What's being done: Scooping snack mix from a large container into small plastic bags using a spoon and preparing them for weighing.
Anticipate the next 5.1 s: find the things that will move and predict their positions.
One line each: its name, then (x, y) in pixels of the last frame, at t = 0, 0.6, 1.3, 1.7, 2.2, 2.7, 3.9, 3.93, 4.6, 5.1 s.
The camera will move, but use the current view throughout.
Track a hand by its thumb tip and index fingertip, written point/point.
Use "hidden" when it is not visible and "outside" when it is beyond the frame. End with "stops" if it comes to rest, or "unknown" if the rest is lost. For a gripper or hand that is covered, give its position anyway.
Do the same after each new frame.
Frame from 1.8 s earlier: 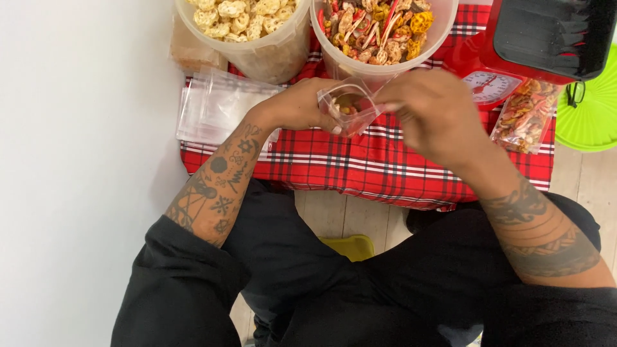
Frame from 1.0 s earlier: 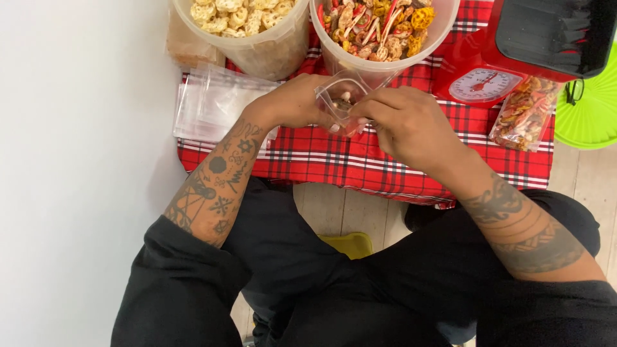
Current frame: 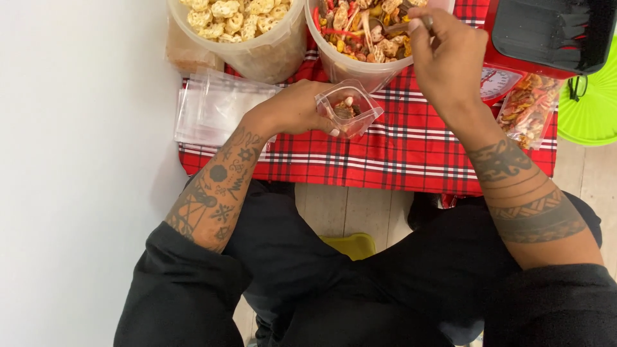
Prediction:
metal spoon: (410, 26) (423, 17) (395, 36) (417, 24) (415, 53) (376, 101) (369, 107) (370, 107) (378, 105) (373, 116)
left hand: (332, 137)/(344, 108) (334, 137)/(342, 108) (330, 132)/(343, 103) (331, 130)/(341, 105) (332, 124)/(344, 97) (340, 130)/(354, 89) (346, 129)/(354, 95) (346, 129)/(353, 94) (352, 134)/(358, 92) (353, 133)/(360, 93)
right hand: (418, 20)/(411, 12) outside/(472, 0) (431, 22)/(422, 16) (456, 7)/(442, 6) (453, 35)/(442, 28) (403, 102)/(379, 94) (382, 109)/(378, 109) (383, 109)/(380, 109) (390, 110)/(385, 107) (385, 121)/(379, 118)

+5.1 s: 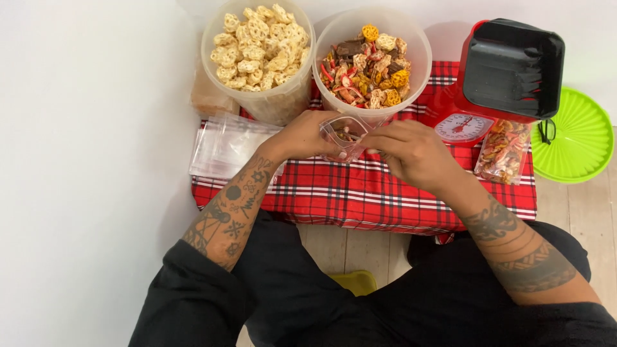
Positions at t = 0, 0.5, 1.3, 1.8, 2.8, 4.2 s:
metal spoon: (361, 142) (369, 148) (372, 151) (374, 129) (373, 73) (384, 82)
left hand: (347, 160)/(352, 127) (348, 166)/(356, 131) (350, 167)/(359, 133) (350, 164)/(356, 129) (336, 151)/(339, 129) (332, 152)/(338, 121)
right hand: (371, 145)/(366, 143) (381, 144)/(373, 146) (380, 147)/(374, 145) (380, 125)/(376, 126) (394, 73)/(389, 65) (412, 68)/(403, 71)

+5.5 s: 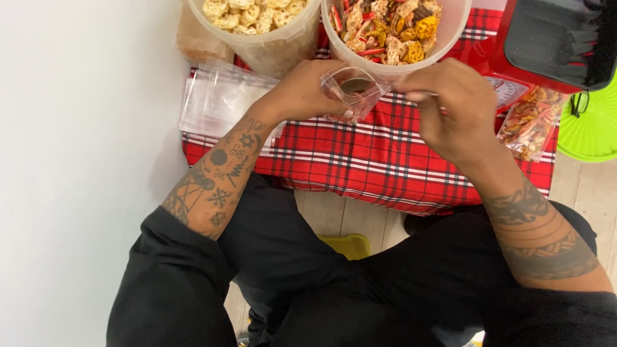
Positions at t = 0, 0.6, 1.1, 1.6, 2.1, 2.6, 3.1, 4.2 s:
metal spoon: (388, 89) (383, 96) (385, 99) (390, 96) (380, 104) (425, 50) (405, 51) (390, 83)
left hand: (345, 117)/(356, 80) (352, 121)/(357, 83) (351, 120)/(357, 83) (352, 121)/(355, 84) (350, 121)/(356, 86) (351, 123)/(358, 87) (349, 121)/(358, 86) (358, 122)/(363, 82)
right hand: (418, 88)/(402, 90) (395, 101)/(391, 101) (402, 100)/(396, 101) (408, 97)/(399, 98) (394, 105)/(388, 107) (448, 56)/(437, 53) (437, 53)/(430, 43) (411, 81)/(407, 81)

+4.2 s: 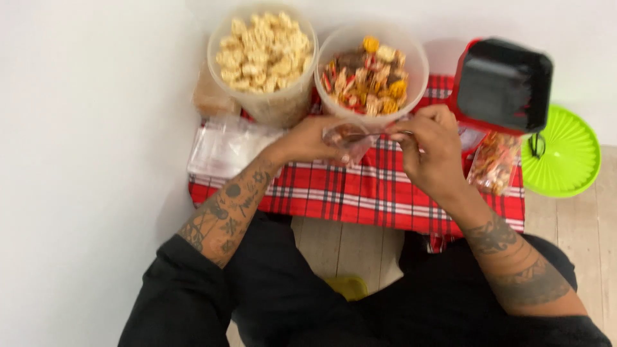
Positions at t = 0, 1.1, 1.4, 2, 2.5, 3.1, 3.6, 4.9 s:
clear zip bag of snack mix: (347, 143) (355, 143) (387, 139) (546, 106) hidden hidden hidden hidden
metal spoon: (376, 133) (386, 100) (390, 103) (398, 110) stops
left hand: (352, 166)/(355, 133) (346, 153)/(359, 126) (386, 130)/(390, 106) (567, 99)/(563, 73) (523, 97)/(522, 96) (455, 128)/(452, 97) (441, 170)/(468, 147) (470, 192)/(476, 157)
right hand: (393, 131)/(389, 131) (405, 121)/(407, 90) (442, 134)/(444, 106) (582, 84)/(593, 81) unknown

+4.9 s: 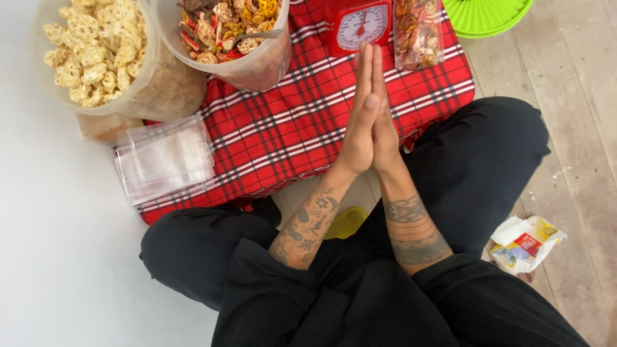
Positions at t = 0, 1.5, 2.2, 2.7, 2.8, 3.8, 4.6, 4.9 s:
clear zip bag of snack mix: hidden outside (245, 42) (170, 99) (153, 110) (188, 81) (178, 84) (200, 93)
metal spoon: (258, 36) (258, 36) (246, 37) (237, 39) (242, 35) (212, 14) (211, 9) (210, 6)
left hand: (377, 95)/(370, 48) outside (260, 22)/outside (190, 99)/(117, 65) (151, 96)/(112, 59) (210, 100)/(166, 71) (209, 85)/(156, 60) (225, 91)/(169, 58)
right hand: (418, 88)/(383, 53) outside (332, 4)/(340, 36) (264, 52)/(238, 28) (264, 37)/(239, 17) (210, 10)/(210, 2) unknown

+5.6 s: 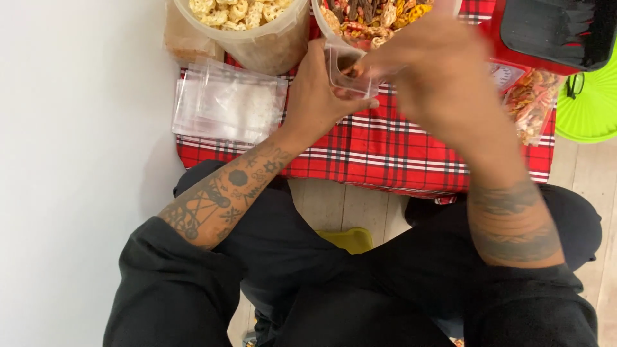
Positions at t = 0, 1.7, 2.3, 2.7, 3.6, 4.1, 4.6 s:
clear zip bag of snack mix: (351, 73) (344, 93) stops
metal spoon: (362, 67) (391, 29) (395, 22) (391, 19) (398, 26) (416, 7) (399, 32)
left hand: (376, 102)/(339, 50) (334, 123)/(351, 86) (335, 124)/(349, 87) (334, 122)/(349, 85) (330, 123)/(350, 88) (335, 122)/(347, 87) (336, 119)/(344, 88)
right hand: (387, 63)/(372, 63) (405, 13)/(405, 14) (413, 9)/(410, 8) (402, 30)/(392, 27) (433, 3)/(417, 12) outside/(482, 4) (422, 10)/(448, 26)

